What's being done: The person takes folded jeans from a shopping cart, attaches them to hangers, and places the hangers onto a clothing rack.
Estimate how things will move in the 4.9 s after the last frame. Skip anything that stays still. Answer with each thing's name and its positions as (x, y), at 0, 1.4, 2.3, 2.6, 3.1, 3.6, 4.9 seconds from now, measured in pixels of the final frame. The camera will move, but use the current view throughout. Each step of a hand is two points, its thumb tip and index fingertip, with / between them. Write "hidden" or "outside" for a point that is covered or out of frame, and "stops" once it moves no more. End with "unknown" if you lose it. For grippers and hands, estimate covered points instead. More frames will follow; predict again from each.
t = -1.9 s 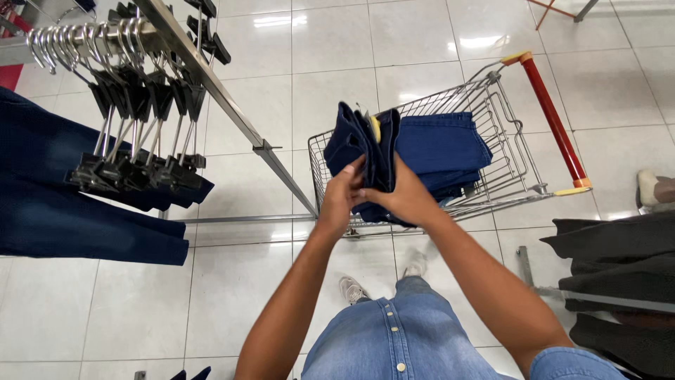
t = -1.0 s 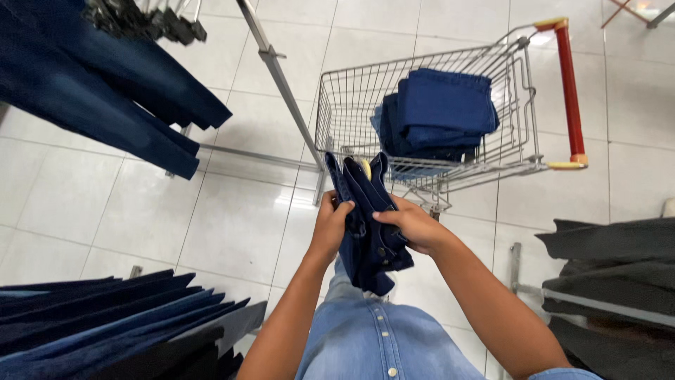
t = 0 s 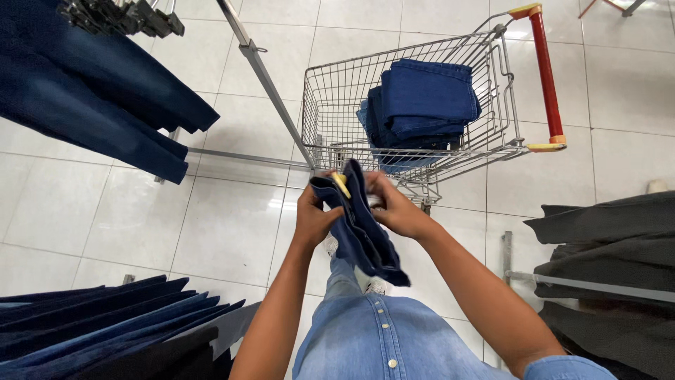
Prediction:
dark blue jeans with yellow tag: (359, 222) (395, 173) (442, 116) (425, 120) (427, 114) (427, 111) (469, 131)
left hand: (351, 209)/(332, 172) (340, 184)/(331, 178) (396, 100)/(383, 103) (390, 97)/(379, 101) (419, 104)/(418, 93) (417, 106)/(418, 99) (459, 138)/(463, 138)
right hand: (361, 211)/(358, 185) (454, 172)/(463, 169) (505, 90)/(510, 102) (474, 95)/(482, 99) (433, 106)/(433, 95) (429, 93)/(434, 92) (475, 140)/(471, 122)

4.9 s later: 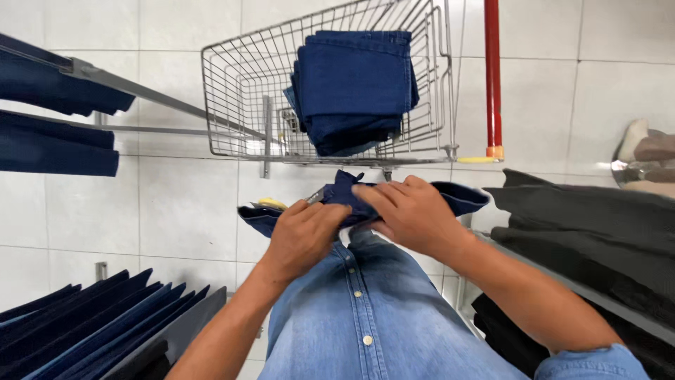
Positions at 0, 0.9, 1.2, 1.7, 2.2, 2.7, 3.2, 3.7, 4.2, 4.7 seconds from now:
dark blue jeans with yellow tag: (353, 203) (295, 273) (290, 279) (247, 327) (224, 307) (292, 302) (318, 217) (341, 104) (339, 104) (321, 124)
left hand: (339, 216)/(347, 212) (254, 290)/(261, 288) (243, 297)/(248, 297) (241, 299)/(226, 318) (226, 373)/(217, 273) (238, 288)/(259, 279) (277, 190)/(286, 183) (302, 58)/(305, 60) (305, 65)/(302, 51) (278, 230)/(274, 227)
right hand: (360, 216)/(357, 188) (315, 287)/(312, 278) (317, 266)/(320, 261) (241, 282)/(216, 272) (230, 310)/(241, 292) (328, 305)/(332, 299) (355, 190)/(364, 175) (348, 61)/(359, 57) (346, 68)/(356, 49) (297, 145)/(296, 139)

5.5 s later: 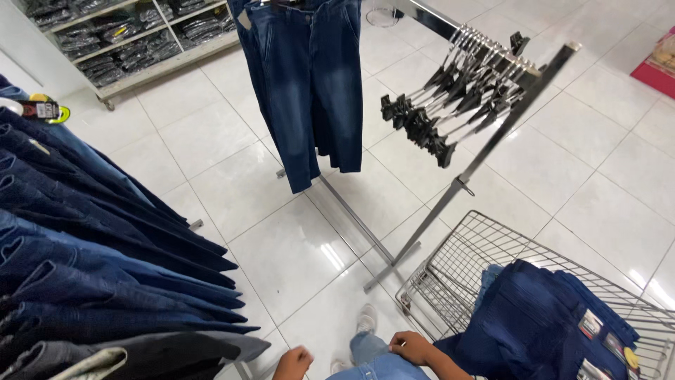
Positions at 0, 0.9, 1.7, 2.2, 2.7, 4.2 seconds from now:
metal hanger with black clips: hidden (437, 82) (435, 86) (425, 83) (416, 57) (401, 295)
left hand: (312, 356)/(307, 361) (425, 84)/(434, 73) (434, 86)/(452, 74) (441, 78)/(455, 69) (423, 65)/(427, 52) (409, 303)/(418, 314)
right hand: (387, 346)/(389, 349) (410, 142)/(409, 140) (406, 120)/(413, 110) (417, 94)/(412, 87) (406, 76)/(412, 66) (367, 277)/(387, 271)

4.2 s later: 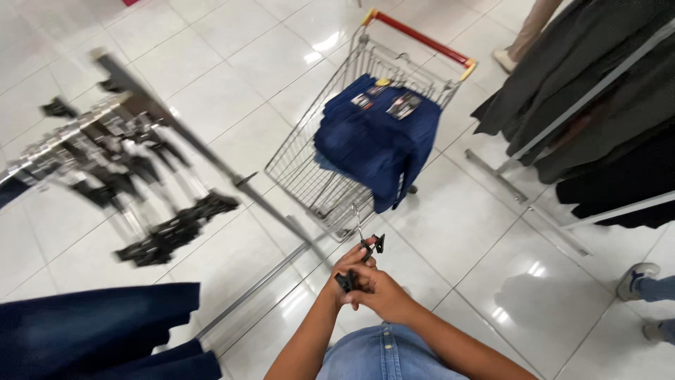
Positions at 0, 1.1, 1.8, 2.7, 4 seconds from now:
metal hanger with black clips: (362, 259) (401, 178) (389, 116) (360, 100) (342, 85)
left hand: (365, 249)/(373, 240) (391, 181)/(406, 178) (349, 146)/(346, 141) (336, 129)/(329, 132) (329, 132)/(321, 136)
right hand: (346, 296)/(338, 273) (411, 178)/(403, 167) (397, 115)/(394, 118) (367, 96)/(365, 99) (319, 109)/(319, 117)

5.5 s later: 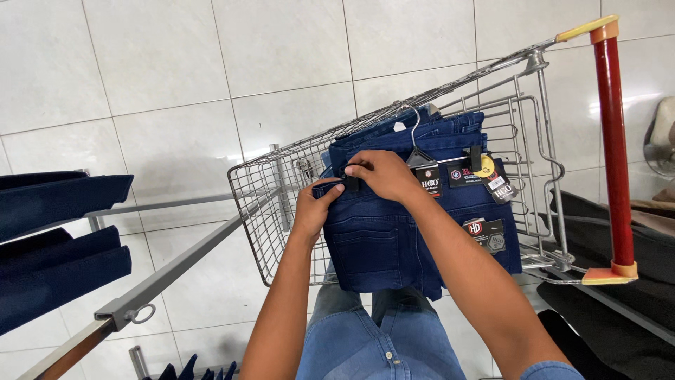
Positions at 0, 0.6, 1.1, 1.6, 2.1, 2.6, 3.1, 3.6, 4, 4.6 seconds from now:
dark blue jeans with yellow tag: (406, 232) (409, 233) (417, 231) (423, 232) (416, 234) (426, 232) stops
metal hanger with black clips: (418, 159) (409, 164) (416, 166) (415, 169) (424, 167) (424, 167) (422, 167) (422, 168) (425, 170) (404, 168)
left hand: (346, 186)/(341, 179) (334, 184)/(333, 183) (333, 182)/(329, 177) (480, 173)/(467, 146) (495, 159)/(479, 154) (492, 147)/(481, 148) (488, 147)/(477, 150) (489, 150)/(479, 152) (496, 161)/(480, 159) (421, 159)/(400, 140)
right hand: (347, 167)/(347, 163) (340, 170)/(340, 166) (345, 175)/(349, 160) (501, 193)/(512, 173) (476, 186)/(497, 170) (495, 193)/(512, 175) (501, 194)/(519, 180) (509, 187)/(520, 173) (506, 187)/(517, 171) (505, 183)/(514, 151)

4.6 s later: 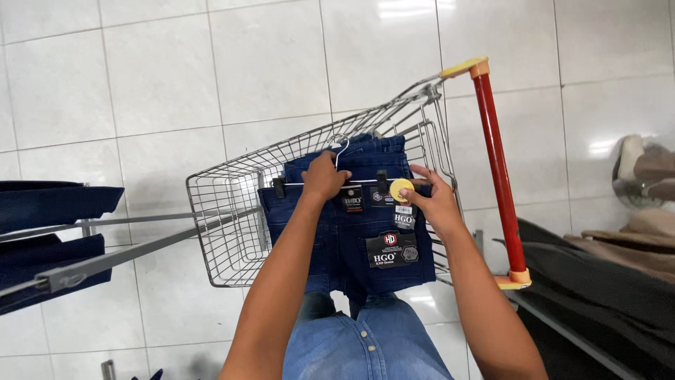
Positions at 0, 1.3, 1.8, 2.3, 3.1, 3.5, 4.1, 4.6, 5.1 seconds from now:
dark blue jeans with yellow tag: (350, 234) outside outside outside outside outside outside outside outside
metal hanger with black clips: (335, 179) outside outside outside outside outside outside outside outside
left hand: (348, 172)/(333, 156) outside outside outside outside outside outside outside outside
right hand: (407, 190)/(418, 164) outside outside outside outside outside outside outside outside

